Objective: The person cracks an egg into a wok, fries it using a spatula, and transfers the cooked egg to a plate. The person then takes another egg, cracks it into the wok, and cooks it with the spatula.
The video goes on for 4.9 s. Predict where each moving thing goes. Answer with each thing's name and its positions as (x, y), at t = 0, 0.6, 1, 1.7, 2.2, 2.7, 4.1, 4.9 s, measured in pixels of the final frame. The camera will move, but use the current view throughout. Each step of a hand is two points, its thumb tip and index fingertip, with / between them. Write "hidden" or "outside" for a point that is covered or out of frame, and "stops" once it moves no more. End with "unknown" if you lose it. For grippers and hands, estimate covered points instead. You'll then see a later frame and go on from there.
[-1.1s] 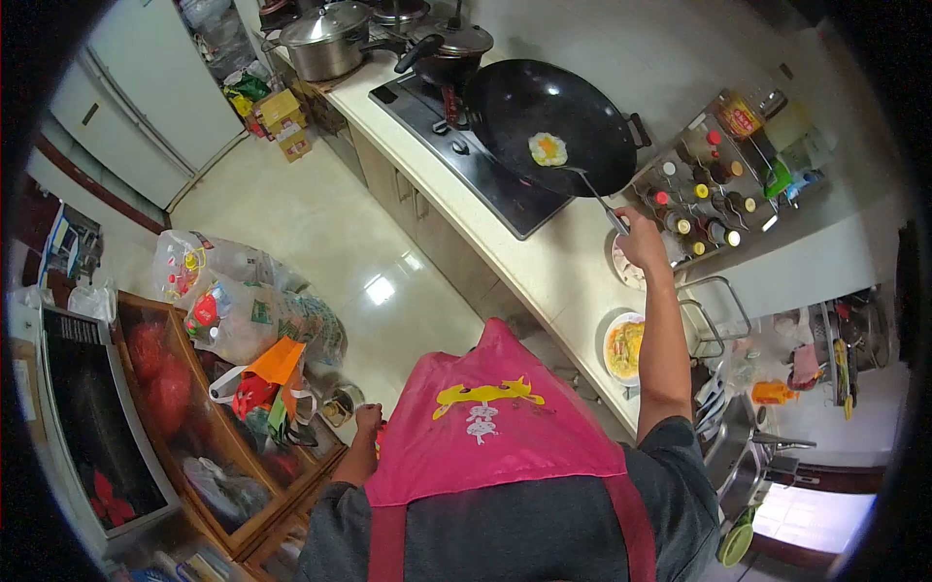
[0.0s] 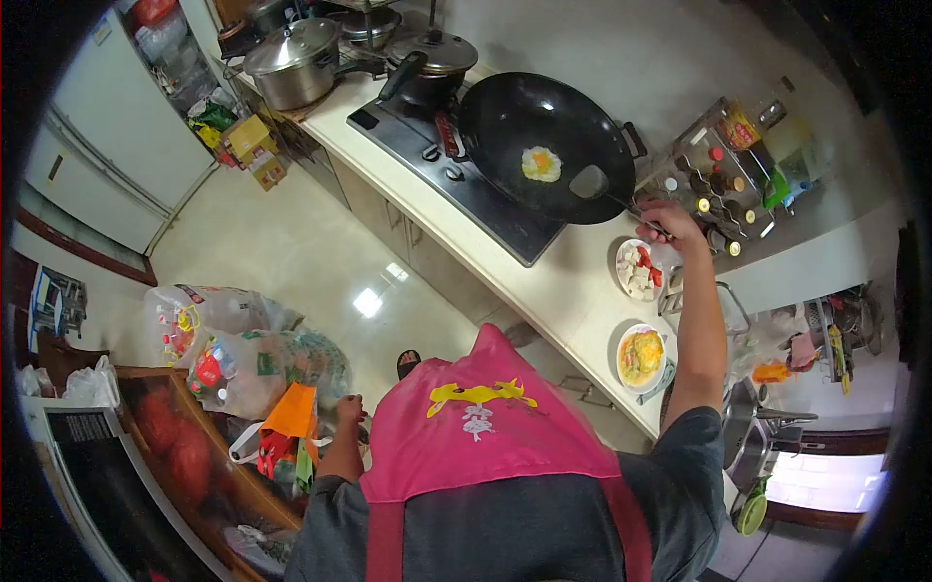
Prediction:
metal spatula: (619, 202) (617, 183) (594, 189) (595, 207) (563, 170) (587, 180) (584, 213) (583, 209)
fried egg: (540, 164) (540, 164) (540, 164) (540, 164) (532, 143) (553, 155) (532, 161) (532, 161)
left hand: (361, 395)/(361, 397) (361, 388)/(361, 391) (362, 378)/(362, 381) (363, 379)/(361, 380) (359, 394)/(360, 398) (355, 381)/(355, 384) (353, 372)/(353, 373) (357, 372)/(356, 374)
right hand: (644, 216)/(640, 205) (633, 203)/(630, 195) (610, 213)/(612, 203) (636, 223)/(630, 214) (589, 188)/(583, 180) (610, 197)/(607, 190) (589, 277)/(599, 253) (584, 274)/(593, 250)

